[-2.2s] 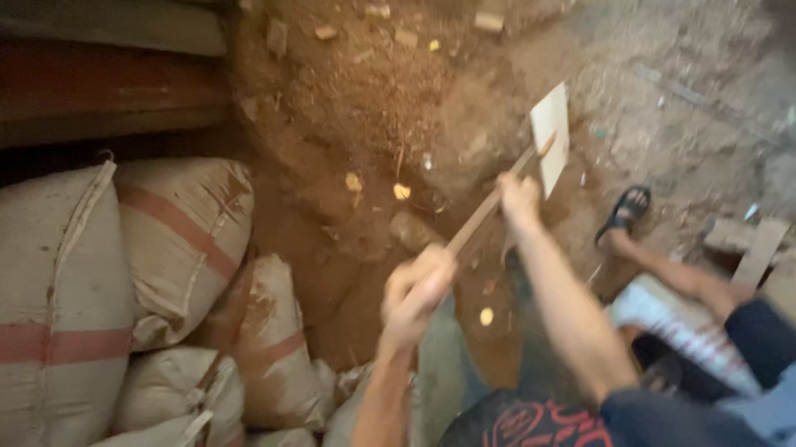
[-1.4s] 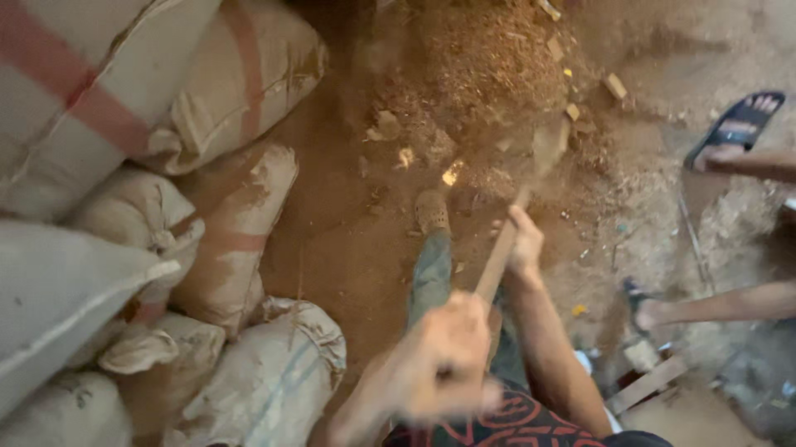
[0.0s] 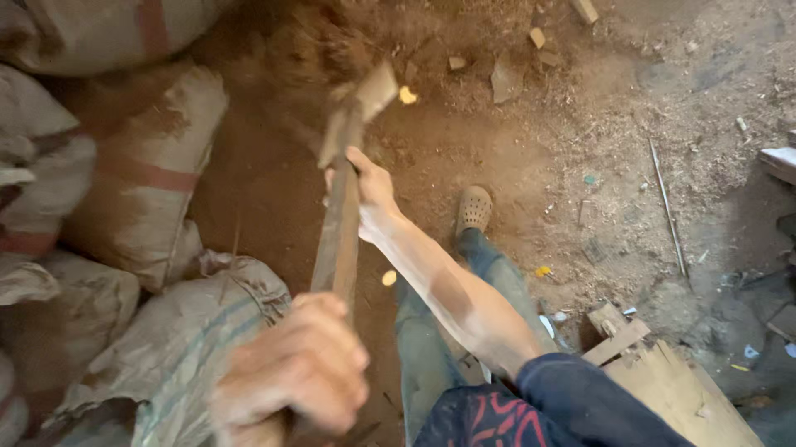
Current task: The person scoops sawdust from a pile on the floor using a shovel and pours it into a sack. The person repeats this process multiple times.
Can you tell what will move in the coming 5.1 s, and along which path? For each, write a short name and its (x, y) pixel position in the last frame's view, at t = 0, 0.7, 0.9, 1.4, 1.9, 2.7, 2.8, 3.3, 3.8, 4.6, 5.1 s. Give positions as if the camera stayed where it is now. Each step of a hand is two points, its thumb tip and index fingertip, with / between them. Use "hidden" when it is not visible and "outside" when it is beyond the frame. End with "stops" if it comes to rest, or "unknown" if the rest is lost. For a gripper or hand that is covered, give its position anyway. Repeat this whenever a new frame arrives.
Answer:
shovel with white blade and wooden handle: (347, 155) (458, 154) (422, 140) (348, 51) (372, 104) (369, 180) (344, 210) outside outside outside outside
pale flat stone chunk: (504, 79) hidden hidden hidden (480, 84) (469, 139) (454, 166) outside outside outside hidden
left hand: (306, 405)/(331, 423) (360, 308)/(379, 296) (271, 406)/(265, 423) (377, 233)/(354, 240) (415, 230)/(397, 237) (481, 321)/(472, 331) (474, 332)/(466, 338) (429, 437)/(438, 433) outside outside outside
right hand: (354, 146)/(339, 154) (430, 154)/(429, 152) (377, 156)/(375, 166) (352, 114)/(375, 90) (510, 83)/(509, 93) (485, 118)/(479, 101) (465, 126)/(459, 109) (340, 340)/(332, 330) outside outside outside

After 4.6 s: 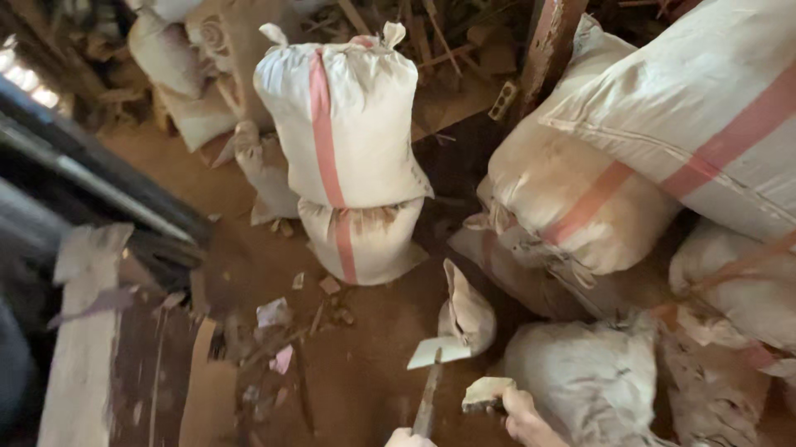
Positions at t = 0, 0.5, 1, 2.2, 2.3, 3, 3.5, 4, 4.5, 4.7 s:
shovel with white blade and wooden handle: (433, 379) (396, 330) (416, 327) outside outside outside outside outside outside outside
left hand: (433, 442)/(429, 438) (348, 366)/(343, 367) (351, 345)/(346, 333) outside outside outside outside outside outside outside
right hand: (490, 385)/(483, 381) (400, 161)/(401, 164) (399, 337)/(396, 350) outside outside outside outside outside outside outside

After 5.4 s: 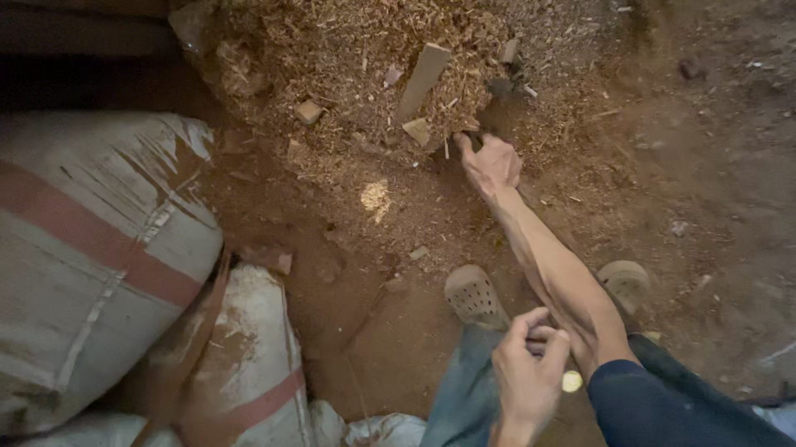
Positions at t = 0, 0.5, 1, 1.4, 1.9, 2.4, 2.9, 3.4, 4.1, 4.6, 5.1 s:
shovel with white blade and wooden handle: (468, 137) (535, 189) (670, 446) outside outside outside outside outside outside (569, 286) (510, 251)
open white sack with blue stripe: (383, 433) (383, 433) (383, 433) (383, 433) (383, 433) outside outside outside outside stops
left hand: (560, 332)/(547, 314) (542, 374)/(528, 357) outside outside outside outside outside outside outside (543, 446)/(526, 422) (522, 411)/(502, 385)
right hand: (457, 138)/(478, 146) (518, 192)/(536, 187) outside/(663, 426) outside outside outside outside outside outside (567, 293)/(594, 293) (504, 256)/(526, 255)

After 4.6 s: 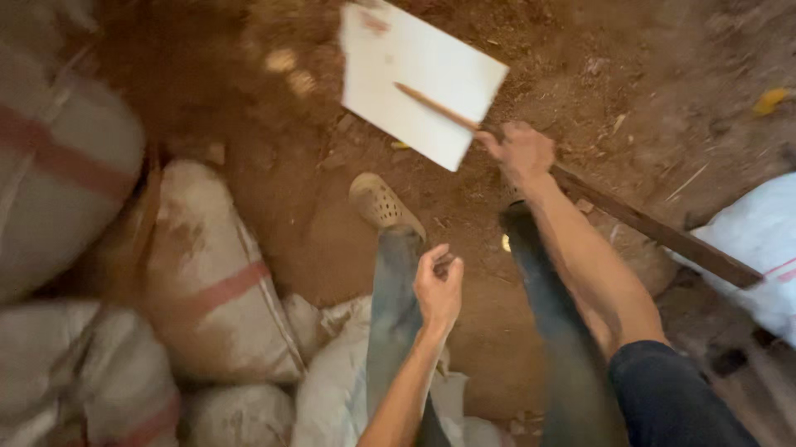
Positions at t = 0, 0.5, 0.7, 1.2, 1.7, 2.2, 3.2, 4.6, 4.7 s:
shovel with white blade and wooden handle: (485, 130) (432, 105) (367, 62) (284, 42) (345, 36) (407, 128) outside outside outside
open white sack with blue stripe: (348, 379) (348, 379) (348, 379) (348, 379) (348, 379) (348, 379) (391, 369) (383, 364) (373, 359)
left hand: (457, 259)/(444, 246) (436, 231)/(421, 216) (411, 213)/(396, 202) (337, 208)/(322, 195) (370, 213)/(354, 206) (399, 356)/(381, 352) outside outside outside
right hand: (482, 135)/(509, 134) (424, 109)/(448, 109) (360, 67)/(388, 73) (280, 50)/(296, 50) (342, 54)/(349, 35) (396, 138)/(409, 121) outside outside outside

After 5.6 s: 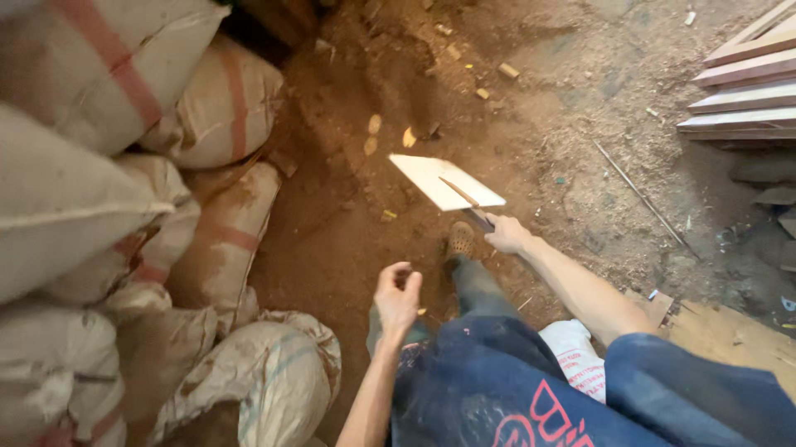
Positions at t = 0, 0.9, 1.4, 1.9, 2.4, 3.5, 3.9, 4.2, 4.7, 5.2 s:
shovel with white blade and wooden handle: (479, 214) (485, 191) (463, 162) (441, 132) (440, 127) (434, 108) (456, 128) (479, 148) (426, 221) (323, 354)
left hand: (414, 274)/(406, 266) (458, 220)/(454, 220) (457, 207)/(452, 206) (438, 176)/(431, 177) (436, 174)/(430, 174) (437, 175)/(429, 173) (437, 191)/(429, 188) (405, 259)/(393, 259) (399, 415)/(386, 426) outside
right hand: (487, 236)/(483, 218) (484, 197)/(493, 204) (462, 163)/(467, 177) (439, 133)/(445, 148) (439, 132)/(447, 149) (431, 108)/(438, 120) (450, 128)/(460, 139) (474, 150)/(483, 155) (421, 228)/(440, 222) (322, 361)/(343, 338)

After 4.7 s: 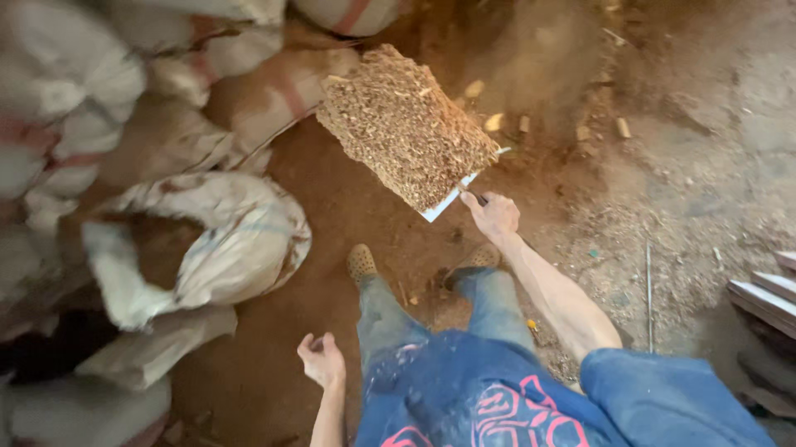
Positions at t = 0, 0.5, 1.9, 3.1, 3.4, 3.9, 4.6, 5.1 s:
shovel with white blade and wooden handle: (471, 195) (276, 252) (101, 277) (202, 161) (155, 162) stops
open white sack with blue stripe: (211, 242) (211, 242) (133, 308) (158, 258) (164, 257) (181, 254) (37, 310) (3, 333)
left hand: (327, 336)/(310, 337) (159, 332)/(150, 348) (140, 347)/(148, 348) (143, 333)/(155, 338) (132, 329)/(147, 336) (131, 335)/(146, 332) (13, 375)/(31, 372) outside
right hand: (462, 197)/(480, 205) (300, 244)/(329, 240) (140, 252)/(154, 242) (233, 173)/(231, 169) (204, 217)/(212, 188) (213, 202)/(220, 205) (60, 234)/(56, 237) (32, 237)/(30, 242)

